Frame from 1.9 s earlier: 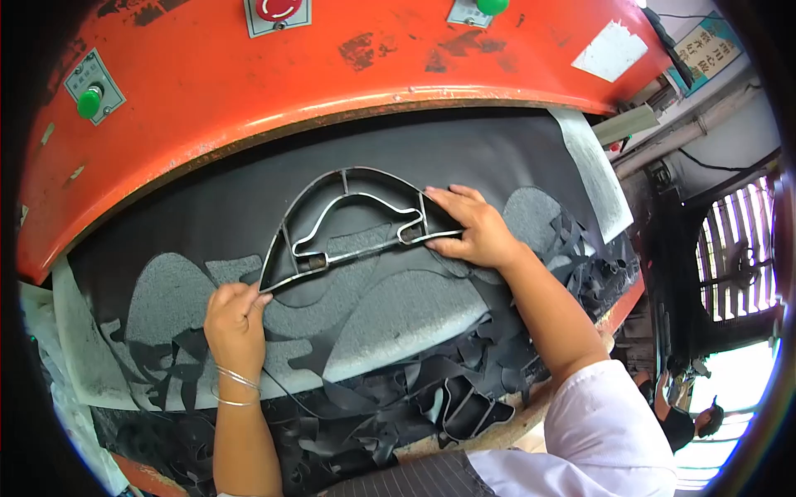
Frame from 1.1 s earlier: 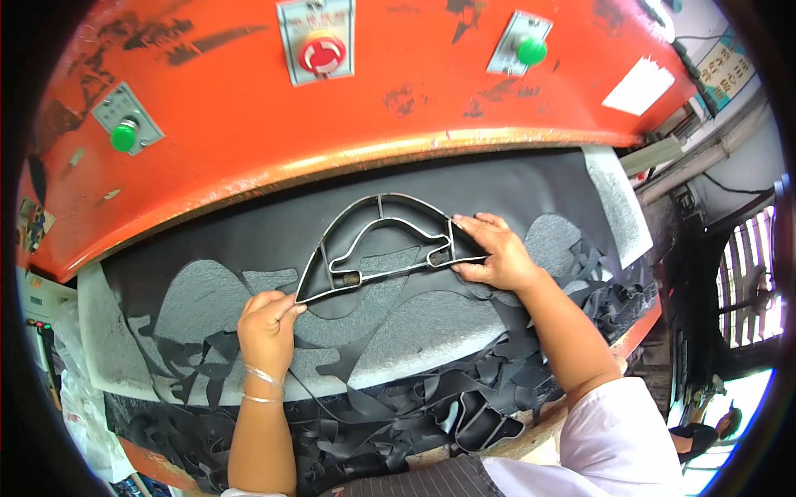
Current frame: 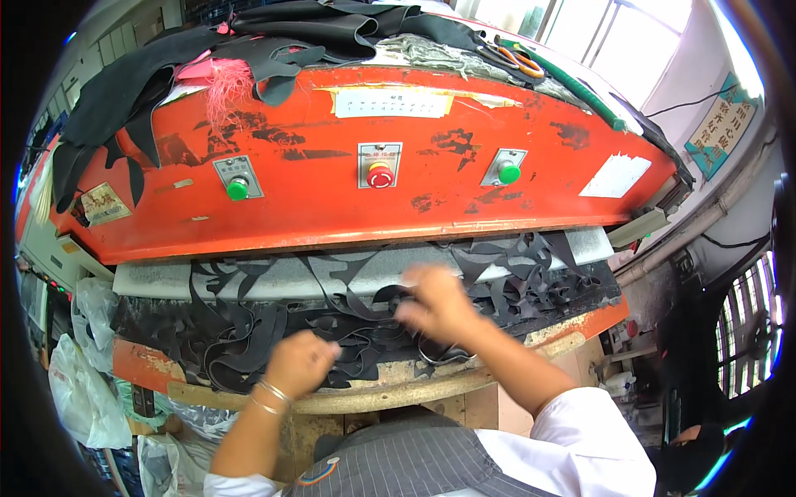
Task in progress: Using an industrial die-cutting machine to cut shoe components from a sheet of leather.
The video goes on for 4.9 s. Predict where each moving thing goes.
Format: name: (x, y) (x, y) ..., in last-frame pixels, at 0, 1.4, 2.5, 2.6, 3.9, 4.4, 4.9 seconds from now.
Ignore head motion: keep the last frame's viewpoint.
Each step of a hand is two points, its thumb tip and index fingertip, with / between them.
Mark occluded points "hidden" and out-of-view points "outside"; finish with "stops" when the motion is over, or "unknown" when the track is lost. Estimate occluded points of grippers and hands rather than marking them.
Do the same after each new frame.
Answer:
large arch-shaped metal cutting die: hidden (370, 201) (485, 188) (483, 191) (462, 198) (474, 209) (474, 209)
left hand: (338, 353)/(327, 358) (313, 279)/(318, 274) (441, 215)/(440, 214) (443, 220)/(441, 217) (451, 229)/(445, 218) (276, 171)/(244, 165) (386, 314)/(381, 309)
right hand: (400, 316)/(408, 285) (380, 224)/(356, 186) (509, 228)/(497, 198) (507, 228)/(493, 199) (489, 217)/(496, 197) (483, 154)/(496, 141) (501, 303)/(501, 288)

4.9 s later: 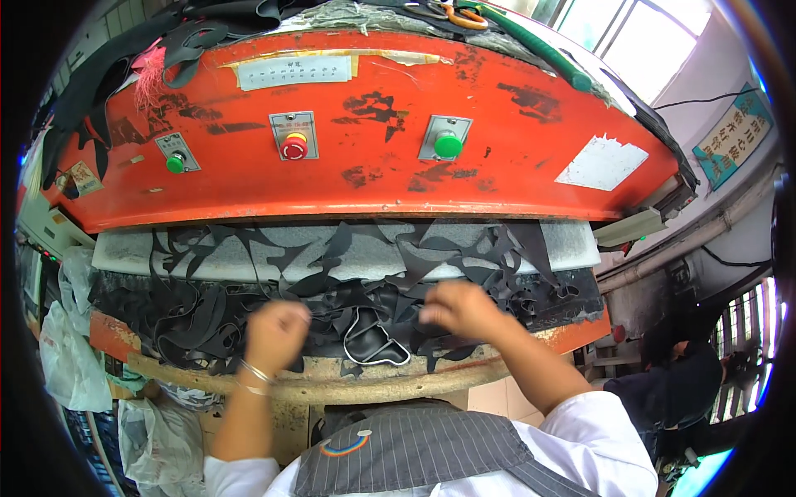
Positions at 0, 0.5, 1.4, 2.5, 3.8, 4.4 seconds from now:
large arch-shaped metal cutting die: (421, 199) (421, 199) (429, 174) (526, 290) (507, 195) (444, 163)
sliding press table with white cutting board and wooden handle: (342, 267) (354, 265) (380, 252) stops
left hand: (298, 315)/(296, 309) (377, 377)/(369, 381) (384, 247)/(396, 244) (467, 277)/(478, 270) (262, 292)/(228, 278) (388, 181)/(384, 169)
right hand: (426, 317)/(432, 298) (446, 384)/(446, 363) (416, 230)/(420, 220) (517, 280)/(522, 271) (538, 189)/(538, 193) (469, 161)/(474, 165)

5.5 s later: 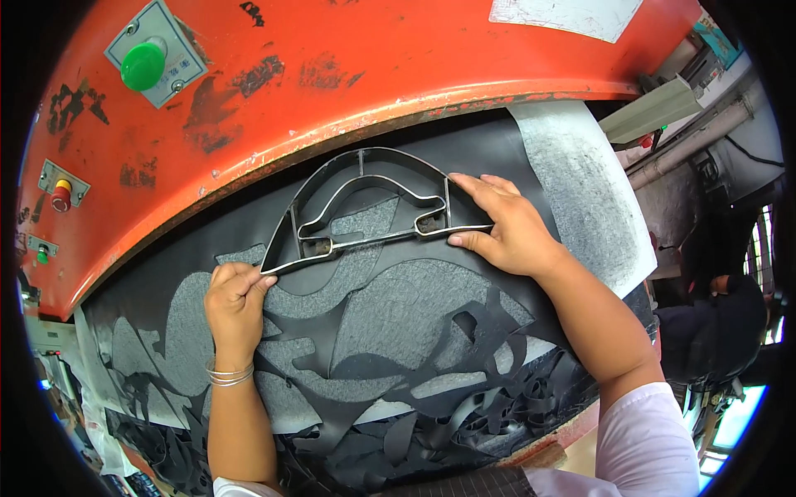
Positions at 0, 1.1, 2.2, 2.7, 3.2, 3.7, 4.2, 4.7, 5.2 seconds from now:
large arch-shaped metal cutting die: (369, 211) hidden (372, 276) (335, 235) (516, 234) (506, 221) (514, 233) (521, 242) (542, 232)
left hand: (271, 280)/(264, 273) (53, 346)/(66, 348) outside (259, 277)/(258, 230) (266, 277)/(265, 240) (272, 274)/(273, 237) (262, 276)/(263, 239) (254, 273)/(255, 234) (251, 269)/(253, 229)
right hand: (456, 244)/(456, 177) (130, 330)/(149, 287) (416, 477)/(418, 459) (379, 264)/(342, 193) (500, 247)/(537, 180) (485, 241)/(530, 183) (519, 318)/(541, 251) (530, 322)/(549, 256) (533, 331)/(556, 257)

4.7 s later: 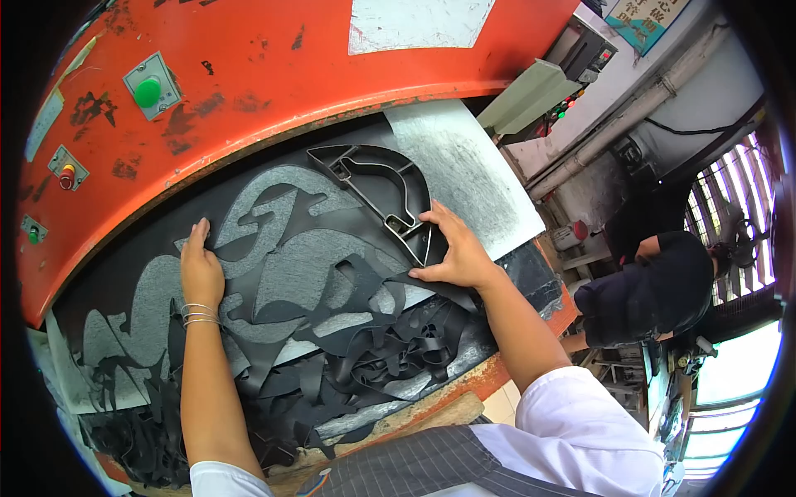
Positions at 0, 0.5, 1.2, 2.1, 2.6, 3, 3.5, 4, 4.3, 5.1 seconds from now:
large arch-shaped metal cutting die: (383, 199) (393, 187) (443, 160) (405, 195) (400, 205) (400, 198) (378, 204) (375, 188) (388, 187) (396, 170)
left hand: (202, 252)/(203, 221) (200, 248)/(202, 217) (271, 167)/(271, 143) (308, 171)/(312, 152) (310, 174)/(314, 156) unknown
right hand: (416, 273)/(422, 216) (418, 278)/(427, 216) (425, 265)/(430, 195) (416, 188)/(426, 178) (408, 193)/(420, 195) (414, 186)/(411, 183) (387, 210)/(381, 208) (401, 265)/(434, 200) (411, 263)/(445, 206) (403, 247)/(436, 195)

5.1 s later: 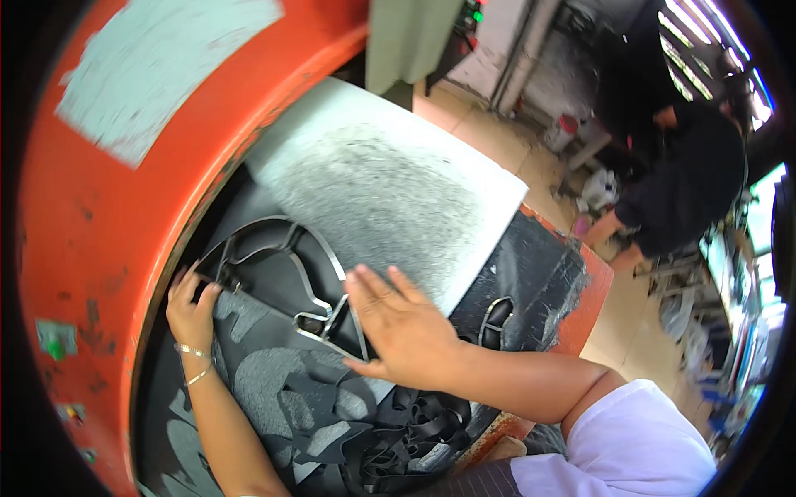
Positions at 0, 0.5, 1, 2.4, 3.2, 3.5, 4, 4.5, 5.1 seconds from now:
large arch-shaped metal cutting die: (286, 280) (286, 262) (282, 285) (268, 287) (284, 275) (283, 276) (265, 317) (273, 326) (287, 401)
left hand: (213, 287)/(202, 270) (188, 281)/(182, 271) (209, 283)/(194, 276) (193, 291)/(182, 281) (196, 274)/(187, 265) (193, 276)/(185, 267) (209, 283)/(202, 273) (227, 286)/(214, 274) (188, 488)/(176, 480)
right hand: (349, 359)/(354, 275) (340, 349)/(331, 264) (352, 355)/(346, 275) (340, 362)/(323, 293) (346, 354)/(335, 285) (346, 352)/(333, 287) (363, 364)/(347, 301) (372, 364)/(363, 309) (346, 453)/(321, 425)

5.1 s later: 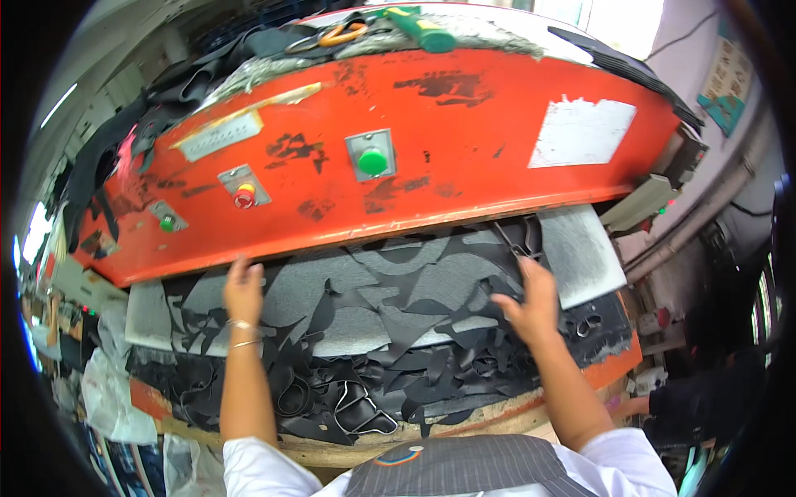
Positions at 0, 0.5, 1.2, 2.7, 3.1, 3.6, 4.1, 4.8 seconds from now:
large arch-shaped metal cutting die: (520, 236) (520, 236) hidden (586, 250) (568, 316) (520, 369) (430, 431) (429, 412)
bunch of cut black leather pieces: hidden hidden hidden (572, 250) (539, 302) (325, 428) (302, 424) (205, 436)
left hand: (257, 266)/(246, 255) (142, 253)/(133, 262) (385, 455)/(378, 449) (497, 291)/(483, 264) (547, 335)/(519, 304) (310, 427)/(308, 408) (287, 428)/(273, 407) (189, 443)/(180, 438)
right hand: (492, 301)/(521, 258) (385, 239)/(409, 221) (439, 450)/(443, 428) (584, 277)/(581, 270) (561, 376)/(564, 358) (522, 409)/(530, 402) (476, 451)/(486, 448) (472, 433)/(477, 429)

